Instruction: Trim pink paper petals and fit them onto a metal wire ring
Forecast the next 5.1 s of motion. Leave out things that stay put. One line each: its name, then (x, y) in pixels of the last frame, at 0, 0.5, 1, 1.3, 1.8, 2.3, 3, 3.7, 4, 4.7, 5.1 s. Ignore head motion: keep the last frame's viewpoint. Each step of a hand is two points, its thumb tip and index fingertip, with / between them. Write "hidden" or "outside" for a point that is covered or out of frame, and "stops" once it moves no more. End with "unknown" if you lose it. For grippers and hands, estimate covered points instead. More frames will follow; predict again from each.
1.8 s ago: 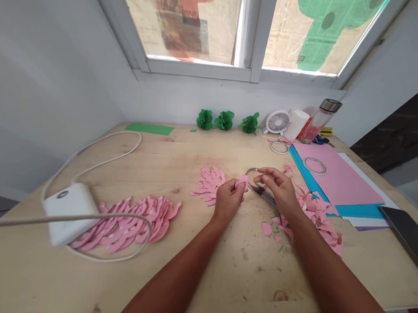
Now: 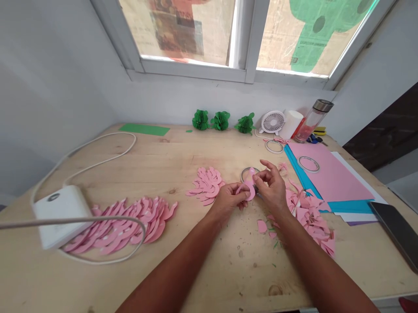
curved pink paper petal: (250, 189) (246, 186) (243, 184) (244, 184) (244, 186) (245, 185) (245, 185) (243, 182) (245, 183) (248, 182) (247, 179)
left hand: (252, 195)/(250, 194) (248, 187)/(242, 194) (245, 186)/(242, 188) (246, 186)/(244, 189) (247, 186)/(245, 189) (247, 187)/(245, 189) (248, 187)/(245, 189) (244, 184)/(242, 187) (247, 186)/(245, 189) (243, 181)/(246, 178) (246, 185)/(243, 179)
right hand: (255, 177)/(260, 161) (256, 176)/(260, 162) (247, 184)/(247, 189) (247, 184)/(246, 189) (247, 184)/(247, 190) (248, 184)/(249, 190) (247, 184)/(249, 192) (251, 180)/(248, 185) (248, 180)/(252, 192) (249, 182)/(251, 184) (253, 181)/(250, 184)

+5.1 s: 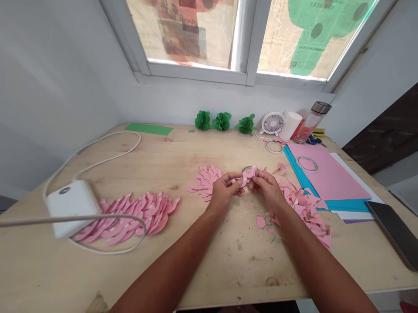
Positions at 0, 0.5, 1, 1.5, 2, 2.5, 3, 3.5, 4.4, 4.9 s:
curved pink paper petal: (247, 177) (248, 176) (251, 180) (250, 180) (253, 179) (250, 179) (252, 177) (245, 171) (166, 213) (166, 213)
left hand: (245, 182)/(243, 176) (246, 183)/(243, 177) (245, 180)/(243, 180) (243, 180)/(242, 183) (246, 183)/(244, 177) (249, 189)/(248, 183) (248, 189)/(248, 181) (244, 180)/(243, 172) (167, 227)/(169, 228) (161, 226)/(163, 229)
right hand: (252, 178)/(249, 181) (251, 182)/(249, 183) (248, 179)/(250, 182) (259, 171)/(258, 177) (259, 171)/(259, 178) (257, 172)/(257, 178) (262, 169)/(259, 174) stops

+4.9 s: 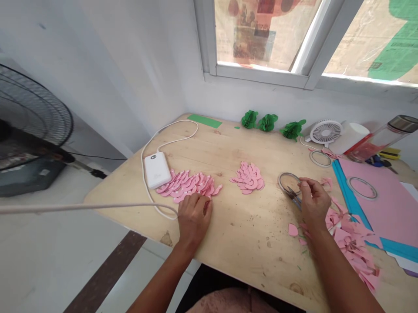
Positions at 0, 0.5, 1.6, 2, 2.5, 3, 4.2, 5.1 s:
small thread snips with blue grip: (295, 198) (295, 198) (295, 198) (295, 198) (294, 198) (293, 196) (318, 185) (318, 183)
left hand: (209, 202)/(210, 205) (243, 199)/(246, 197) (270, 197)/(270, 197) (276, 198)/(277, 196) (271, 193)/(277, 193) (279, 192)/(286, 189) (285, 193)/(288, 194) (284, 180)/(282, 178)
right hand: (304, 183)/(300, 182) (306, 184)/(301, 181) (311, 181)/(304, 180) (303, 186)/(298, 185) (298, 188)/(296, 190) (292, 201)/(297, 199) (319, 179)/(317, 181) (317, 178)/(313, 180)

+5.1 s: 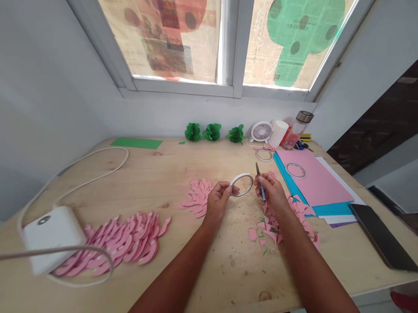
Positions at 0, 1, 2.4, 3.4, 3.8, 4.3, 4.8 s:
thin white tape ring: (241, 185) (246, 187) (231, 189) (232, 195) stops
small thread snips with blue grip: (261, 182) (267, 178) (254, 182) (243, 191) stops
left hand: (232, 189)/(232, 187) (240, 196)/(241, 194) (235, 190)/(237, 188) (234, 189)/(235, 192) stops
right hand: (259, 178)/(258, 179) (258, 179)/(259, 181) (246, 187)/(246, 178) (240, 194)/(239, 200) (239, 194)/(238, 199) (238, 195)/(240, 199) (237, 197)/(239, 200)

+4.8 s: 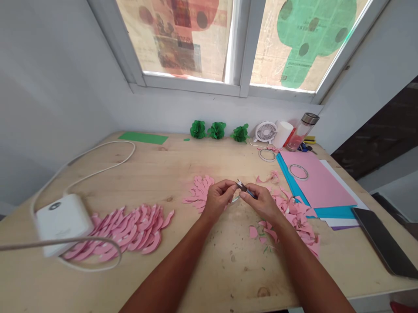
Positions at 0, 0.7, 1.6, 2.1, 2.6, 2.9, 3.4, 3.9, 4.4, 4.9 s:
small thread snips with blue grip: (247, 190) (246, 189) (248, 187) (244, 190) (245, 190) (245, 190) (245, 189) (249, 186) (251, 186) (254, 184)
left hand: (238, 187)/(238, 190) (238, 188)/(239, 191) (238, 187)/(238, 189) (236, 185)/(236, 187) (236, 186)/(236, 187) (236, 186)/(236, 187) (237, 186)/(236, 187) (237, 186)/(237, 188) (239, 188)/(241, 187) (243, 195)/(245, 188)
right hand: (240, 194)/(241, 197) (240, 193)/(242, 198) (240, 193)/(244, 196) (239, 195)/(244, 200) (239, 195)/(246, 200) (239, 194)/(246, 200) (239, 194)/(246, 200) (241, 191)/(246, 195) (242, 191)/(243, 190) (246, 188)/(247, 189)

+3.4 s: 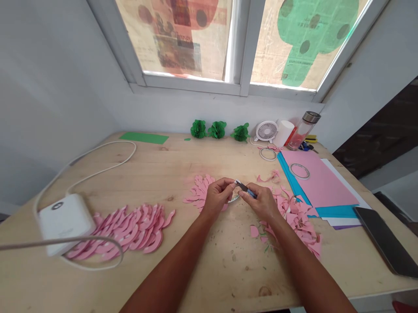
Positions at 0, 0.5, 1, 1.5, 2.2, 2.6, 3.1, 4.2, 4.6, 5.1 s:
small thread snips with blue grip: (246, 189) (250, 185) (252, 185) (255, 183) (255, 184) (258, 183) (254, 178) (248, 186) stops
left hand: (237, 185)/(237, 186) (238, 185)/(237, 188) (240, 187)/(242, 186) (244, 194)/(246, 187) (243, 193)/(245, 184) (242, 190)/(244, 190) (238, 186)/(239, 186) stops
right hand: (239, 193)/(247, 200) (242, 190)/(247, 194) (242, 190)/(244, 189) (247, 187)/(248, 189) (247, 188)/(249, 190) (250, 185)/(250, 187) (251, 183)/(248, 180) (244, 189)/(241, 191) stops

